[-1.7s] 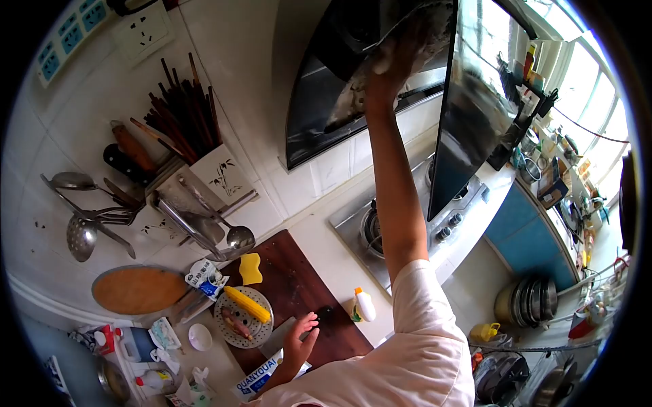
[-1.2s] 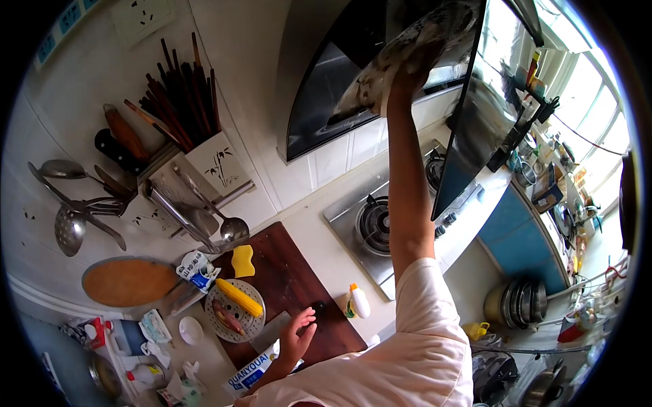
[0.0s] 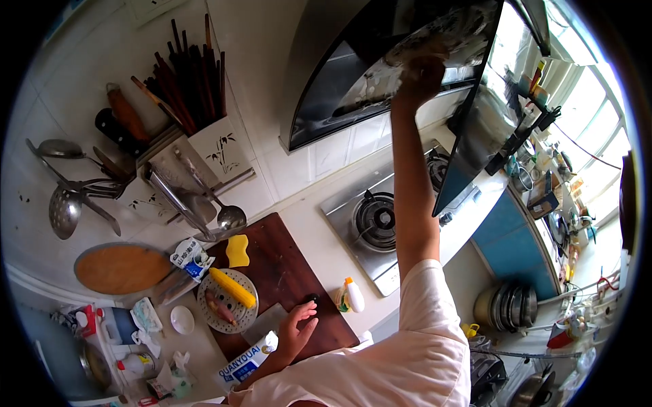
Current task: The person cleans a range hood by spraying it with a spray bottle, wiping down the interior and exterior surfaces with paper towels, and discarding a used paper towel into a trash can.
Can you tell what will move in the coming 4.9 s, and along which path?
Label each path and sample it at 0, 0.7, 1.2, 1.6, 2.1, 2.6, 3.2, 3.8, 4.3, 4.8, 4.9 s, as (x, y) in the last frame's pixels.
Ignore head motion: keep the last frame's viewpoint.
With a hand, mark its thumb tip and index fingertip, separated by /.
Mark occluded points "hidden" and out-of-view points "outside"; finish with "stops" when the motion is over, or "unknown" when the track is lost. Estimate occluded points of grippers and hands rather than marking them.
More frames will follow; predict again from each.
stained crumpled paper towel: (424, 55) (430, 56) (432, 55) (413, 62) (441, 60) (381, 85) (392, 74) (446, 47) (448, 39) (390, 117) (384, 145)
left hand: (316, 320)/(312, 303) (320, 318)/(317, 301) (313, 319)/(309, 302) (316, 319)/(313, 302) (310, 319)/(306, 302) (319, 320)/(317, 303) (319, 323)/(316, 306) (317, 323)/(314, 307) (320, 320)/(316, 304) (312, 336)/(308, 321) (313, 336)/(310, 321)
right hand: (414, 61)/(422, 58) (428, 51)/(435, 45) (423, 56)/(432, 52) (411, 56)/(424, 53) (432, 60)/(436, 57) (380, 81)/(386, 75) (392, 72)/(396, 67) (443, 45)/(445, 41) (434, 29)/(435, 23) (403, 114)/(402, 100) (399, 142)/(394, 130)

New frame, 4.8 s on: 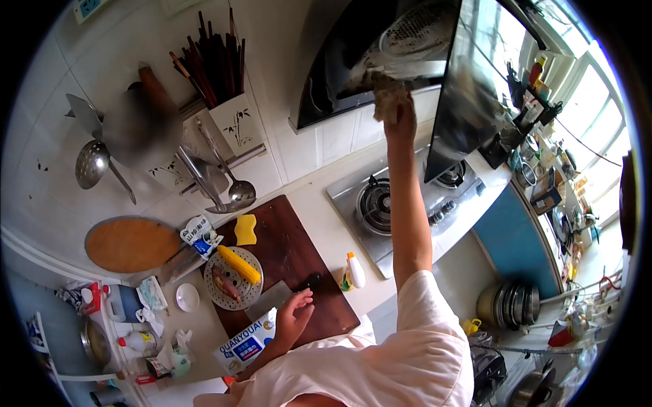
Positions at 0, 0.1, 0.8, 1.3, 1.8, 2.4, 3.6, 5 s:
stained crumpled paper towel: (388, 101) (383, 126) (466, 235) (561, 258) (568, 255) (574, 209) (423, 353) (221, 405)
left hand: (312, 306)/(310, 291) (313, 306)/(311, 290) (422, 287)/(423, 272) (525, 264)/(527, 255) (540, 237)/(541, 233) (544, 220)/(542, 215) (414, 393)/(416, 390) outside
right hand: (400, 98)/(399, 86) (397, 123)/(392, 113) (499, 230)/(492, 218) (572, 259)/(572, 253) (576, 256)/(576, 252) (585, 204)/(581, 203) (429, 359)/(423, 365) outside/(215, 406)

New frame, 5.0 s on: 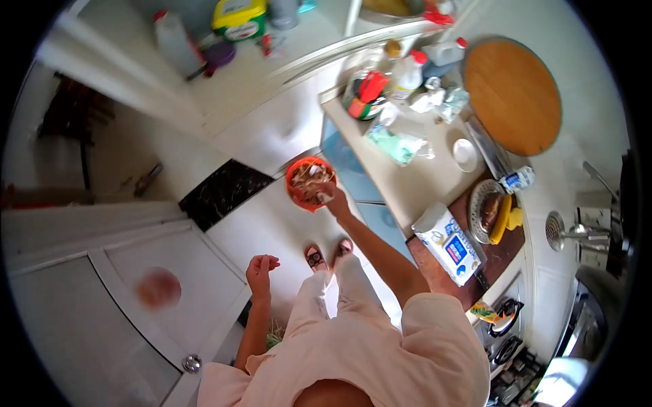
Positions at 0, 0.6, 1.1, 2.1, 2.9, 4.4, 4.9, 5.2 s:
stained crumpled paper towel: (314, 187) (346, 185) (346, 185) hidden hidden hidden hidden hidden
left hand: (265, 255)/(270, 259) (398, 144)/(396, 137) (403, 139)/(403, 132) (485, 206)/(489, 205) outside outside (417, 402)/(415, 401) outside
right hand: (318, 195)/(318, 185) (397, 198)/(391, 190) (442, 226)/(437, 219) (419, 341)/(420, 335) outside outside outside outside

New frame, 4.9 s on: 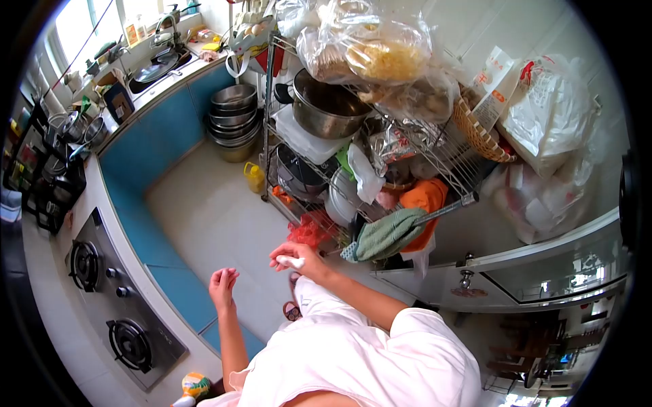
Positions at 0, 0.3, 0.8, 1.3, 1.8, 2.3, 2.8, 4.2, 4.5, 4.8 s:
pink cleaning cloth: (209, 55) (209, 55) (209, 55) (209, 55) (209, 55) (209, 55) (207, 51) (85, 184) (81, 198) (82, 192)
left hand: (224, 270)/(227, 269) (199, 242)/(202, 242) (161, 156)/(164, 157) (125, 109)/(128, 109) (127, 99)/(129, 99) (136, 84)/(137, 84) (141, 79)/(143, 80) (83, 210)/(83, 204) (77, 210)/(74, 203) (82, 210)/(81, 209)
right hand: (278, 258)/(272, 257) (233, 217)/(229, 216) (181, 114)/(179, 117) (140, 71)/(139, 73) (182, 47)/(182, 48) (209, 50)/(211, 48) (206, 48)/(208, 48) (69, 183)/(73, 189) (58, 187)/(61, 211) (57, 198)/(60, 218)

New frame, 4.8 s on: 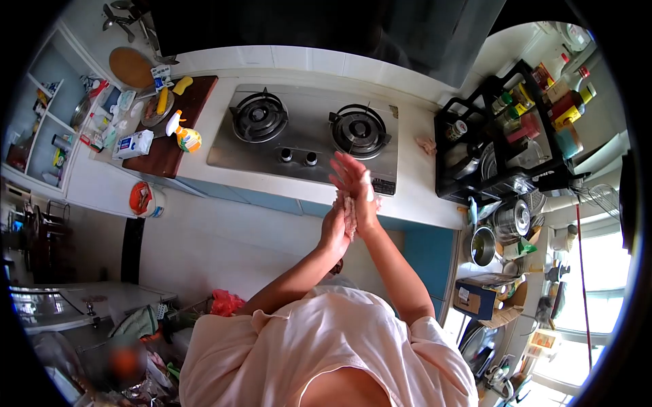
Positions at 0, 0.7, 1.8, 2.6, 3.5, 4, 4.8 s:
pink cleaning cloth: (348, 214) (350, 194) (320, 136) (228, 65) outside outside outside
left hand: (335, 196)/(351, 191) (323, 155)/(347, 151) (235, 158)/(260, 147) (137, 123)/(146, 119) (140, 106)/(146, 106) (144, 105)/(150, 104) (149, 108)/(154, 106)
right hand: (368, 169)/(346, 156) (393, 151)/(352, 138) (326, 131)/(321, 137) (228, 58)/(227, 62) outside outside outside

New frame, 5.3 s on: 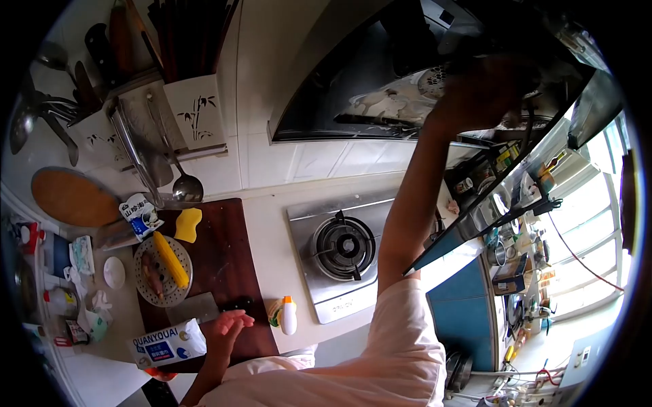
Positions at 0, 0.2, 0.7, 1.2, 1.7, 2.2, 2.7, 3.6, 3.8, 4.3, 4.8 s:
pink cleaning cloth: (494, 77) (435, 85) (484, 102) (485, 112) (484, 113) (469, 126) (414, 106) (406, 100) (406, 101) (370, 112) (417, 128)
left hand: (241, 321)/(243, 312) (223, 305)/(224, 296) (294, 137)/(283, 77) (339, 75)/(327, 22) (338, 81)/(321, 24) (331, 81)/(314, 26) (324, 82)/(299, 22) (333, 76)/(310, 28) (321, 87)/(306, 37) (309, 141)/(322, 126) (299, 151)/(312, 135)
right hand: (476, 71)/(493, 64) (432, 94)/(437, 85) (467, 100)/(487, 95) (477, 99)/(497, 102) (479, 107)/(493, 107) (463, 119)/(469, 116) (413, 111)/(426, 107) (402, 106)/(413, 102) (403, 109)/(412, 103) (357, 116)/(358, 111) (418, 121)/(422, 115)

